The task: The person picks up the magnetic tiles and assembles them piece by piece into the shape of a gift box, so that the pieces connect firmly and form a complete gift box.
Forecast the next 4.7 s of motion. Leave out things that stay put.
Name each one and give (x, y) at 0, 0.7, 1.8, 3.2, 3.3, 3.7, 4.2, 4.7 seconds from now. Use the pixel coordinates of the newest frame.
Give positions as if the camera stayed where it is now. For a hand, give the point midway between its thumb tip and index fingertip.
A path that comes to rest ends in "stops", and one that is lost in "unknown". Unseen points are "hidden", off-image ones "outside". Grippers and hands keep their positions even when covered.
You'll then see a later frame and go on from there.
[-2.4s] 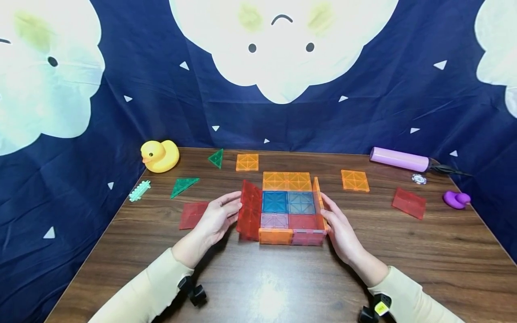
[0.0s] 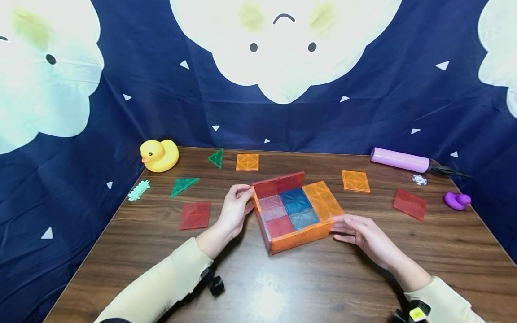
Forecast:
orange square tile: (355, 181) (355, 181) (355, 181) (355, 181) (355, 181) (355, 181) (354, 180) (334, 167)
left hand: (245, 189) (246, 197) (251, 197) (256, 199) stops
right hand: (331, 220) (339, 202) (339, 200) (319, 199) (321, 198) (342, 182) (345, 183) (323, 170)

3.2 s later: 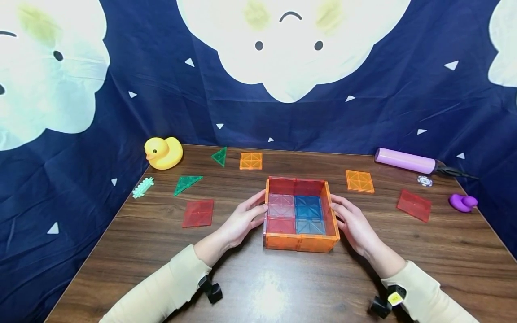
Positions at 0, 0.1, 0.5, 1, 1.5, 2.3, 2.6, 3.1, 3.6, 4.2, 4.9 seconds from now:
orange square tile: (359, 181) (359, 181) (359, 181) (359, 180) (338, 167) (280, 190) stops
right hand: (323, 199) (325, 198) (346, 182) (349, 183) (327, 170) (269, 195) (269, 196) (268, 196) (299, 172) (399, 194) (398, 204)

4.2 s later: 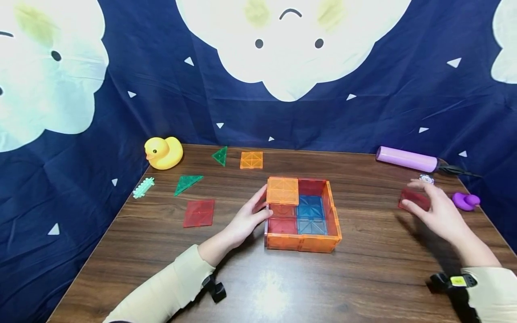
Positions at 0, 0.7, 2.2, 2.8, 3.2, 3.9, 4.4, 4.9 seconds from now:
red square tile: (414, 202) (411, 202) (314, 190) stops
red square tile: (200, 213) (200, 213) (200, 213) (200, 213) (200, 213) (202, 213) (210, 213) (243, 206)
right hand: (400, 193) (400, 203) (300, 196) (321, 190) stops

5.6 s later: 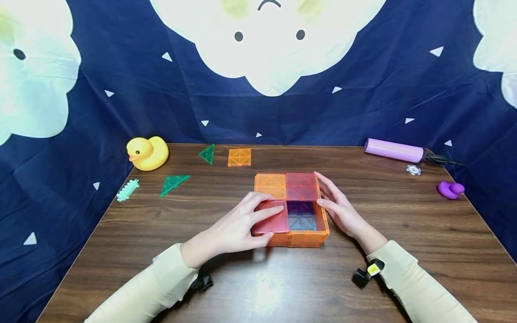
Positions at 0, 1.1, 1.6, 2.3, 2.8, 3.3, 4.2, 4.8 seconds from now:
red square tile: (271, 217) (271, 216) (262, 212) stops
orange square tile: (239, 157) (239, 157) (239, 157) (243, 157) (245, 157) (273, 172) (312, 217) (312, 217)
left hand: (270, 222) (270, 221) (249, 184) (238, 158) (241, 157) (271, 172) (311, 221) (310, 221)

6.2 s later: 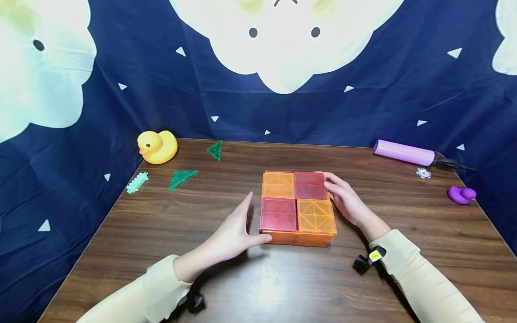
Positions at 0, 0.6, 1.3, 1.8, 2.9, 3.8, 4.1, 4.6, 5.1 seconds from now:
green right triangle tile: (180, 177) (180, 177) (180, 177) (180, 177) (180, 177) (182, 175) (186, 175) (262, 177) (290, 189)
left hand: (256, 213) (252, 206) (253, 180) (259, 200) (247, 189) (171, 174) (174, 171) (250, 174) (282, 186)
right hand: (313, 178) (322, 187) (338, 214) (319, 175) (324, 180) stops

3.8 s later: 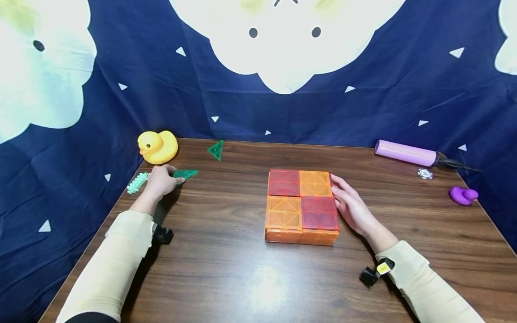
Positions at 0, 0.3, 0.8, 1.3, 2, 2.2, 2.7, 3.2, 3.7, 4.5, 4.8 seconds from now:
green right triangle tile: (182, 176) (186, 176) (262, 178) (291, 190) (290, 189) (290, 190) (290, 190) (290, 190) (290, 190) (290, 190) hidden
green triangle tile: (217, 150) (217, 150) (217, 150) (217, 150) (217, 150) (217, 150) (217, 150) (219, 148) (224, 151) (319, 169) (326, 188)
left hand: (171, 175) (175, 171) (251, 175) (282, 187) (282, 187) (273, 175) (214, 140) (209, 149) (213, 147) (307, 166) (316, 186)

